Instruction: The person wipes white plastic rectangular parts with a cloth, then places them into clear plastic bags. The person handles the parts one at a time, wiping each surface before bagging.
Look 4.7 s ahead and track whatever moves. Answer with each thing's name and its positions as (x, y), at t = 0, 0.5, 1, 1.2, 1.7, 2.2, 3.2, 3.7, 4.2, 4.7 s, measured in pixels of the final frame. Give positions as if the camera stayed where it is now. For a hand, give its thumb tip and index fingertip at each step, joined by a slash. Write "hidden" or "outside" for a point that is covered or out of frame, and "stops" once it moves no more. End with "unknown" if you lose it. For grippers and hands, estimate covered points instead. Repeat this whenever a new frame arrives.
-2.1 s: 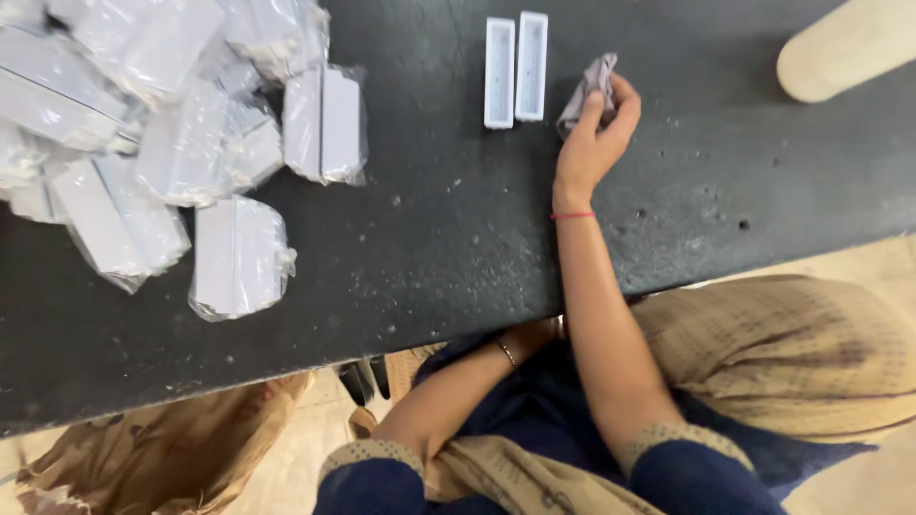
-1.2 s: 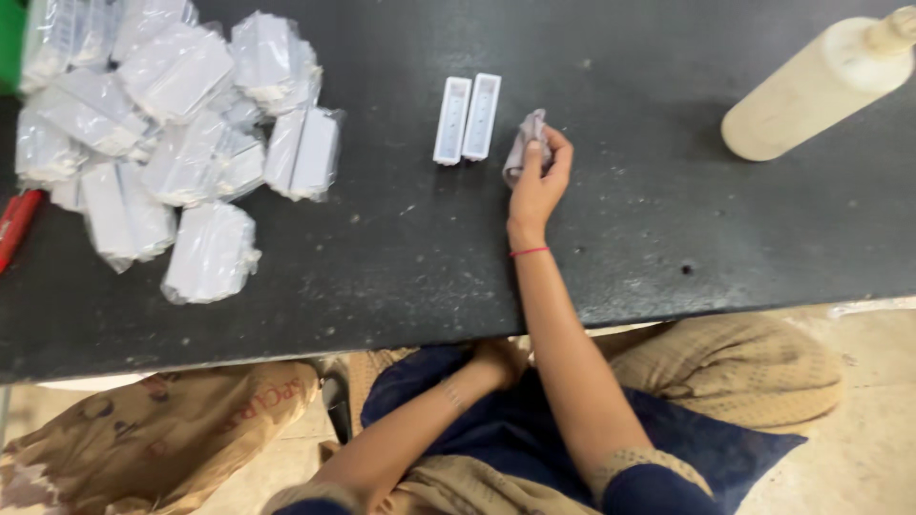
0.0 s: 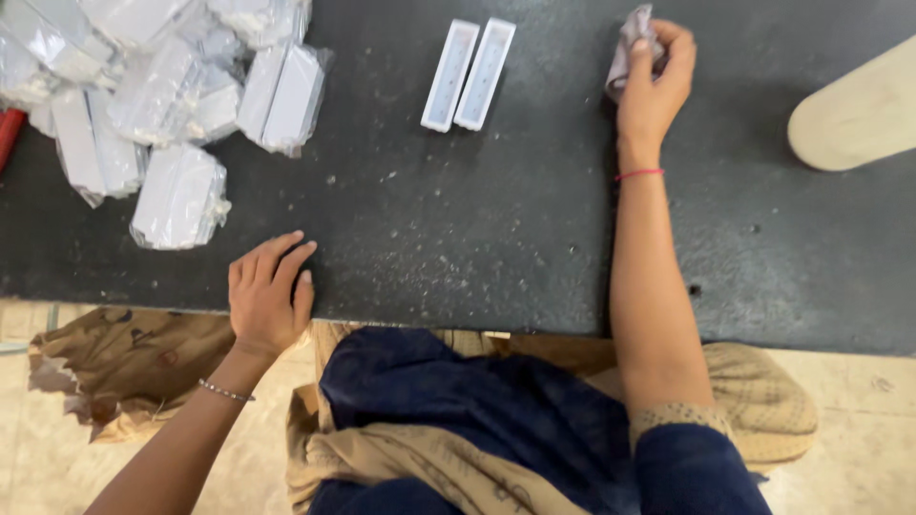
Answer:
grey wiping cloth: (631, 49) (657, 55) (675, 37) (672, 48) (652, 56) (566, 41) (501, 29) (429, 112) (451, 83) (438, 91)
white rectangular plastic part: (485, 74) (485, 74) (485, 74) (485, 74) (512, 71) (474, 74) (482, 110) (430, 67) (448, 76) (445, 75)
white rectangular plastic part: (449, 76) (449, 76) (408, 45) (382, 28) (362, 23) stops
left hand: (306, 274)/(311, 246) (450, 168)/(429, 100) (424, 52)/(413, 40) (423, 32)/(401, 15) (521, 91)/(498, 62) (469, 20)/(502, 40) (495, 45)/(507, 55) (429, 21)/(449, 37) (440, 24)/(462, 39) (444, 27)/(466, 40)
right hand: (644, 44)/(651, 32) (676, 38)/(686, 25) (692, 31)/(699, 17) (686, 42)/(692, 27) (671, 52)/(665, 40) (582, 42)/(583, 9) (524, 85)/(495, 55) (478, 124)/(441, 103) (476, 117)/(453, 93) (480, 108)/(454, 87)

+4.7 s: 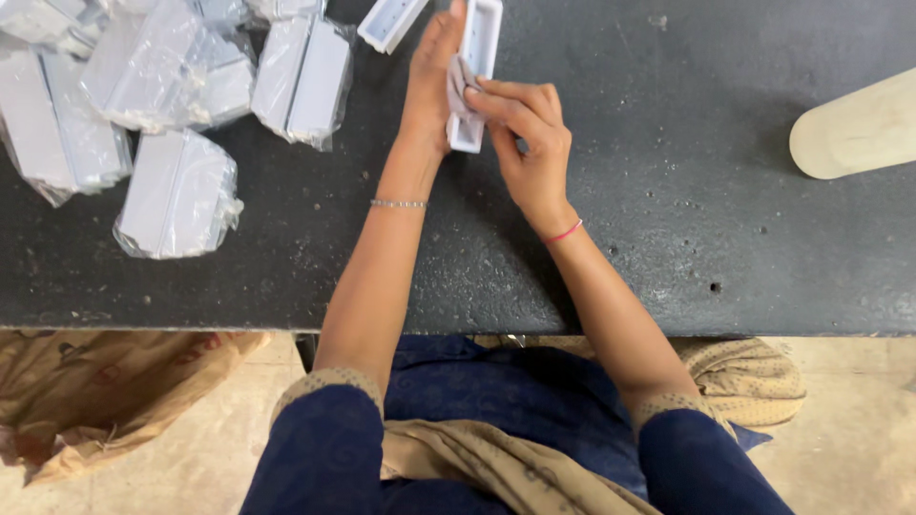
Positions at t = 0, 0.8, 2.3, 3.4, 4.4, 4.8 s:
grey wiping cloth: (461, 87) (449, 164) (458, 138) (490, 76) (439, 144) (531, 86)
white rectangular plastic part: (475, 72) (420, 49) (416, 38) (477, 74) (392, 47) (458, 75)
left hand: (458, 15)/(477, 31) outside/(402, 16) (375, 1)/outside (458, 19)/(475, 26) outside/(394, 3) (430, 15)/(463, 3)
right hand: (501, 108)/(482, 85) (479, 159)/(460, 151) (485, 152)/(460, 126) (504, 125)/(484, 85) (479, 159)/(450, 132) (542, 92)/(538, 55)

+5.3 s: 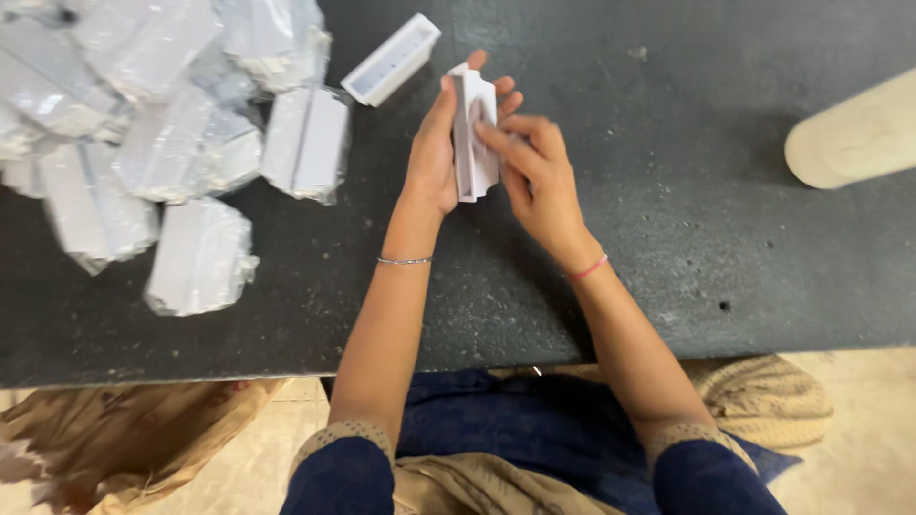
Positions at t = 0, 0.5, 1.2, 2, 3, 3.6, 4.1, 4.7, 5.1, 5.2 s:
grey wiping cloth: (484, 129) (498, 150) (485, 174) (523, 98) (558, 109) (510, 145) (500, 171) (500, 174) (552, 143) (520, 160)
white rectangular plastic part: (472, 133) (375, 106) (395, 101) (520, 120) (475, 136) (463, 134) (466, 134) (489, 143) (530, 166) (504, 150)
left hand: (438, 79)/(476, 55) (339, 73)/(344, 33) (350, 79)/(355, 36) (517, 123)/(497, 50) (451, 79)/(486, 88) (427, 80)/(458, 94) (429, 82)/(460, 96) (446, 90)/(475, 100) (494, 106)/(506, 105) (467, 94)/(481, 95)
right hand: (508, 162)/(481, 130) (518, 152)/(489, 138) (502, 166)/(480, 147) (557, 130)/(530, 100) (565, 110)/(564, 80) (518, 136)/(511, 113) (490, 163)/(491, 145) (493, 157)/(497, 144) (538, 122)/(538, 110) (509, 145)/(511, 130)

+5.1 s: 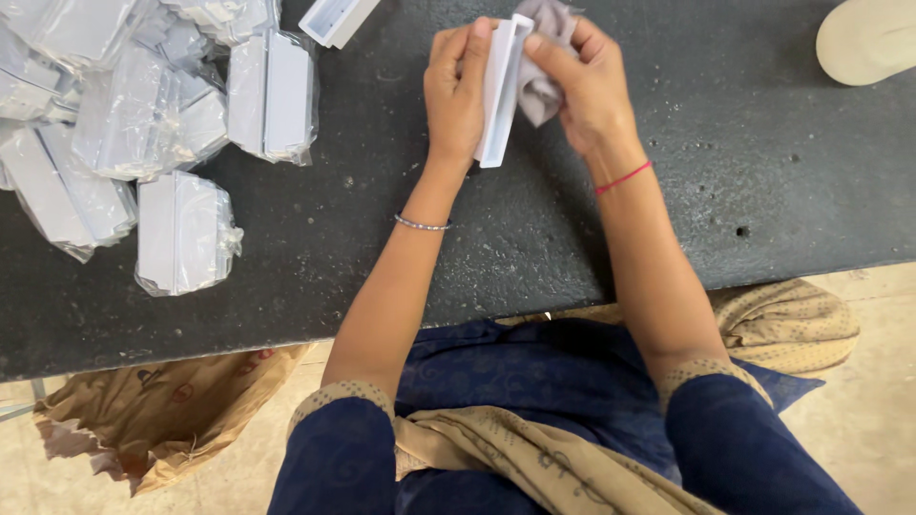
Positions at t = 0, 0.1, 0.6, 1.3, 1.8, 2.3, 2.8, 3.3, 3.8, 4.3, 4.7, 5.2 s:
grey wiping cloth: (542, 69) (509, 94) (469, 131) (465, 149) (514, 85) (632, 15) (565, 56) (540, 44) (517, 38) (428, 141) (462, 108) (482, 68)
white rectangular plastic part: (502, 90) (474, 75) (386, 53) (374, 41) (419, 16) outside outside stops
white rectangular plastic part: (338, 17) (338, 17) (338, 17) (338, 17) (338, 17) outside (435, 17) (435, 76) (467, 92) (411, 70) (376, 57) (448, 94)
left hand: (473, 31)/(488, 30) (441, 21)/(459, 22) (347, 11)/(388, 1) (340, 9)/outside (414, 5)/outside (381, 46)/outside (409, 21)/outside (420, 8)/(447, 24) (462, 21)/(481, 33) outside/(415, 9) outside (439, 14)/(451, 23)
right hand: (525, 46)/(525, 31) (495, 77)/(497, 59) (455, 121)/(453, 105) (458, 160)/(430, 101) (506, 82)/(506, 48) (636, 32)/outside (558, 55)/(559, 17) (548, 30)/outside (527, 42)/(522, 1) (465, 137)/(431, 130) (481, 106)/(460, 96) (504, 77)/(480, 44)

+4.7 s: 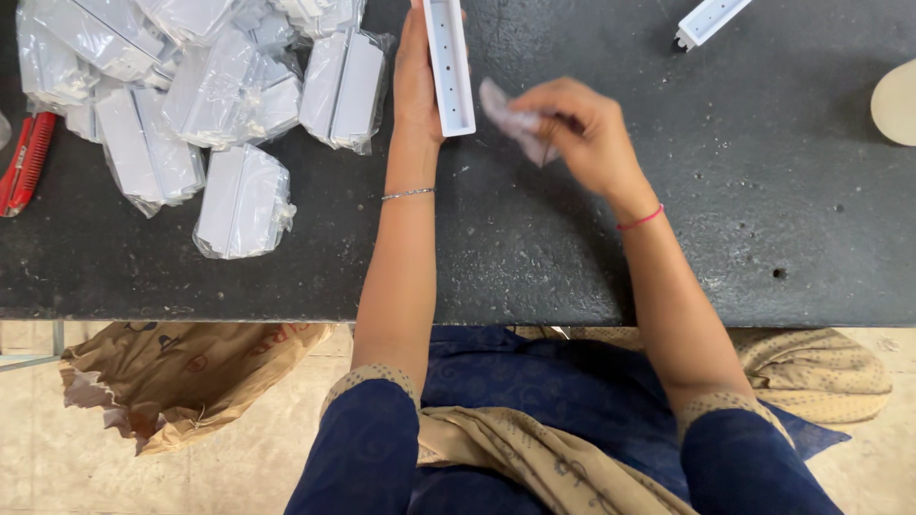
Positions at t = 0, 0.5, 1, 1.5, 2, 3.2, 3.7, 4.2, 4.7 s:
grey wiping cloth: (517, 123) (542, 89) (497, 141) (572, 78) (550, 100) (526, 147) (617, 81) (613, 77) (599, 75)
white rectangular plastic part: (449, 64) (510, 107) (453, 63) (450, 66) (515, 97) (487, 64) (643, 25) (667, 5) (667, 5)
left hand: (418, 8)/(454, 13) (506, 34)/(515, 44) (419, 24)/(421, 24) (411, 13)/outside (497, 37)/(531, 21) (485, 10)/outside (403, 72)/(365, 29) (391, 79)/(372, 29) (444, 59)/(431, 30)
right hand: (534, 123)/(517, 111) (561, 99)/(544, 65) (500, 141)/(491, 115) (575, 73)/(577, 40) (547, 102)/(545, 65) (533, 129)/(528, 101) (624, 72)/(641, 42) (618, 72)/(637, 32) (614, 64)/(624, 36)

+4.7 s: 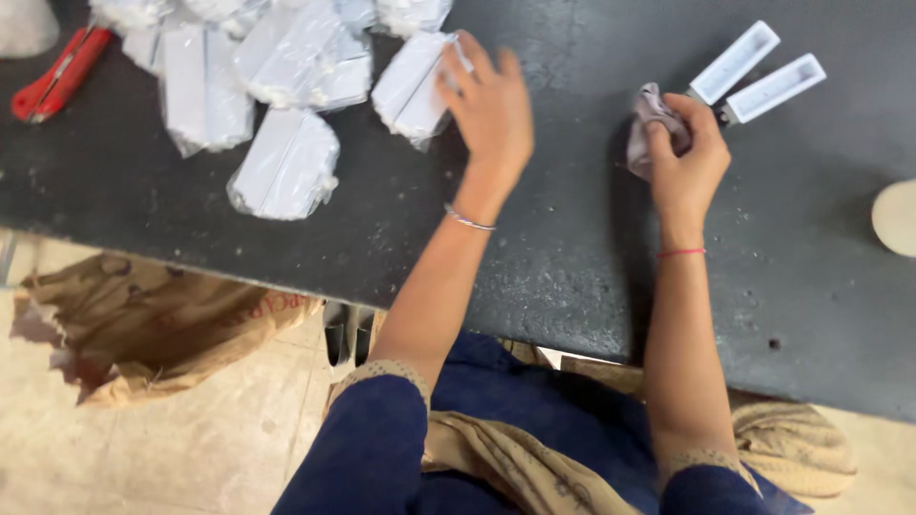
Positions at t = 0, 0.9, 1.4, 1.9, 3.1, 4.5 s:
grey wiping cloth: (650, 129) (865, 166) (878, 188) stops
clear bag of white parts: (418, 86) (429, 74) (584, 94) (635, 107) (644, 115) (643, 126)
left hand: (500, 80)/(495, 51) (443, 96)/(412, 30) (533, 51)/(565, 65) (569, 70)/(558, 19) (609, 120)/(611, 107) (607, 116)/(606, 111)
right hand: (656, 124)/(671, 101) (838, 135)/(872, 145) (627, 119)/(616, 102) (608, 138)/(633, 95) (621, 127)/(635, 102) (614, 133)/(623, 121)

